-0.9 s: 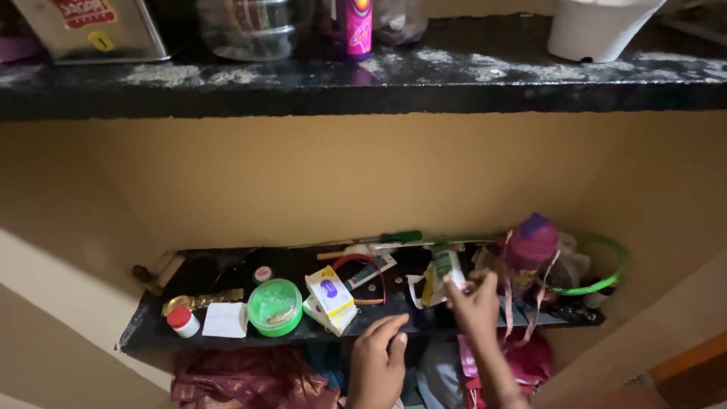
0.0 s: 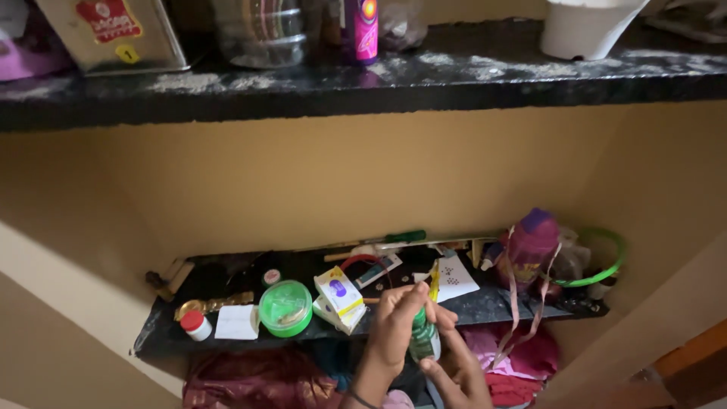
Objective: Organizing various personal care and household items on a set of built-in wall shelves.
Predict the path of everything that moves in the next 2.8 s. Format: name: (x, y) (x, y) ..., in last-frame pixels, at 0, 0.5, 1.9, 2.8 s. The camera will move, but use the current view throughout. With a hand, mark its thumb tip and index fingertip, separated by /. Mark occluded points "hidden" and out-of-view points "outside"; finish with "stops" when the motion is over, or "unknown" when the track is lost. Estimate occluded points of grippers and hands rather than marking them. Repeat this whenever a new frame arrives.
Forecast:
green bottle with white label: (424, 335) (406, 344) (439, 346) (422, 332)
left hand: (425, 288)/(430, 314) (423, 345)/(411, 318) (454, 406)/(412, 328) (394, 337)/(418, 331)
right hand: (421, 361)/(432, 315) (425, 363)/(418, 339) (453, 276)/(435, 290) (489, 273)/(428, 275)

